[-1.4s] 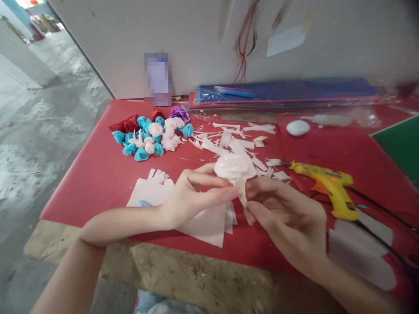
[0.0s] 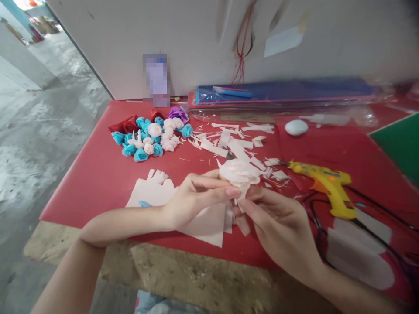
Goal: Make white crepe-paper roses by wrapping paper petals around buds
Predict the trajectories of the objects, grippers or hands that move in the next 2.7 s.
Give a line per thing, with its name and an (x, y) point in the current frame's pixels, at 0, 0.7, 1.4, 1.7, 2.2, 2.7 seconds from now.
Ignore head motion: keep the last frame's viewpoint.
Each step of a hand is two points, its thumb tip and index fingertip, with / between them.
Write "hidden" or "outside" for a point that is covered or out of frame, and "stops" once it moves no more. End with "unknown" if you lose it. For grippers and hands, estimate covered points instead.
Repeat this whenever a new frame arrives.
left hand: (238, 189)/(246, 208) (240, 190)/(244, 200) (230, 181)/(237, 203) (231, 182)/(243, 202) (233, 189)/(237, 194) (236, 193)/(241, 192)
right hand: (238, 200)/(240, 205) (238, 205)/(245, 212) (232, 197)/(241, 207) (230, 197)/(239, 207) (235, 196)/(240, 206) (235, 199)/(240, 209)

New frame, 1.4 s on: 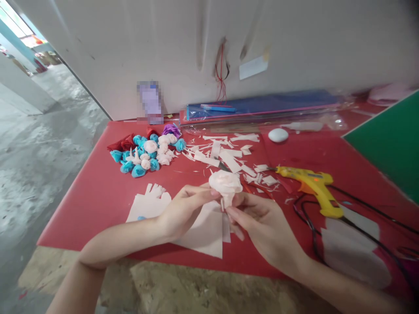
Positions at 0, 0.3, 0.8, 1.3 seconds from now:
left hand: (219, 191)/(225, 211) (219, 191)/(229, 209) (222, 198)/(224, 202) (224, 201)/(228, 200)

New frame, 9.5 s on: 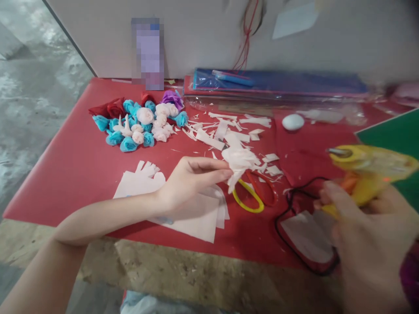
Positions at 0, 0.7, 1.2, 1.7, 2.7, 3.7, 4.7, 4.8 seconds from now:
white crepe-paper rose: (240, 160) (234, 141) (237, 147) (242, 152) (251, 161) (249, 163) (255, 161) (262, 158)
yellow hot glue gun: hidden (338, 174) (347, 176) stops
left hand: (230, 171)/(234, 174) (225, 158)/(227, 157) (231, 167)/(231, 169) (240, 173)/(242, 174) (239, 180)/(243, 178) (236, 178)/(244, 179) (234, 171)/(231, 163) (233, 168)/(231, 160)

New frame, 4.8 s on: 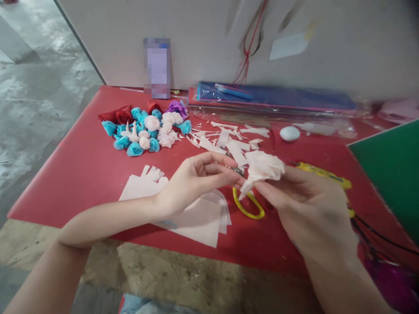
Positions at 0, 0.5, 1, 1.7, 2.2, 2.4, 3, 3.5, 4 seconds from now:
white crepe-paper rose: (264, 167) (279, 165) (281, 160) (233, 163) (253, 151) (270, 151) (259, 169) (266, 171) (270, 177)
left hand: (238, 174)/(236, 168) (244, 194)/(238, 174) (237, 197)/(263, 181) (218, 202)/(225, 179) (229, 208)/(235, 202) (230, 179)/(237, 181) (246, 184)/(240, 199) (243, 185)/(239, 199) (243, 181)/(235, 200)
right hand: (248, 182)/(250, 175) (253, 177)/(256, 176) (256, 171)/(260, 178) (224, 169)/(227, 176) (242, 158)/(250, 173) (255, 162)/(263, 178) (241, 182)/(241, 186) (243, 181)/(246, 183) (242, 185)/(244, 182)

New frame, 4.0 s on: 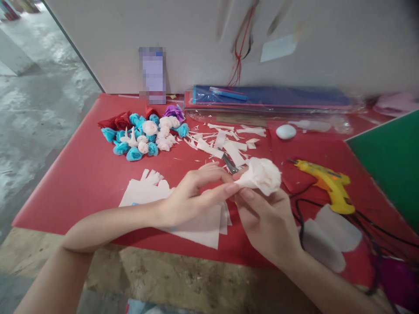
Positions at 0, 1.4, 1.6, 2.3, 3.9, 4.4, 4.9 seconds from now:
white crepe-paper rose: (261, 176) (242, 194) (243, 198) (232, 174) (178, 114) (186, 135) (196, 163)
left hand: (236, 181)/(230, 200) (244, 200)/(240, 172) (246, 206)/(242, 179) (222, 166)/(224, 154) unknown
right hand: (236, 185)/(237, 182) (237, 184)/(225, 179) (235, 188)/(224, 184) (230, 176)/(219, 172) (171, 122)/(170, 121) (181, 162)/(181, 167) (186, 162)/(182, 167)

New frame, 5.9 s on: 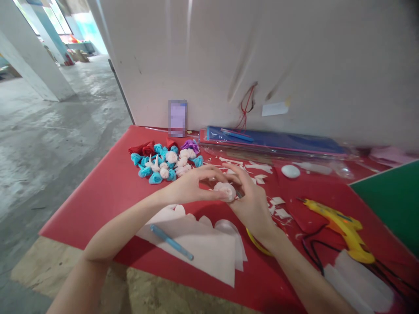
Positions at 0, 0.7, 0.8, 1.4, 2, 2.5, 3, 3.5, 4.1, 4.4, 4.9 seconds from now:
white crepe-paper rose: (225, 191) (177, 147) (180, 150) (180, 153) stops
left hand: (229, 197)/(229, 189) (182, 146)/(182, 146) (184, 149)/(184, 149) (184, 148)/(182, 149) (184, 158)/(184, 155) (181, 150)/(181, 147) (181, 153)/(180, 151) (192, 179)/(193, 181) (203, 275)/(204, 258) (203, 267)/(207, 262) (203, 269)/(207, 266)
right hand: (219, 189)/(220, 166) (235, 220)/(229, 213) (234, 221)/(228, 216) (236, 222)/(227, 218) (236, 223)/(225, 219) (236, 223)/(224, 219) (235, 223)/(224, 219) (235, 224)/(223, 219) (234, 225)/(228, 227) (243, 204)/(239, 207) (213, 192)/(212, 184)

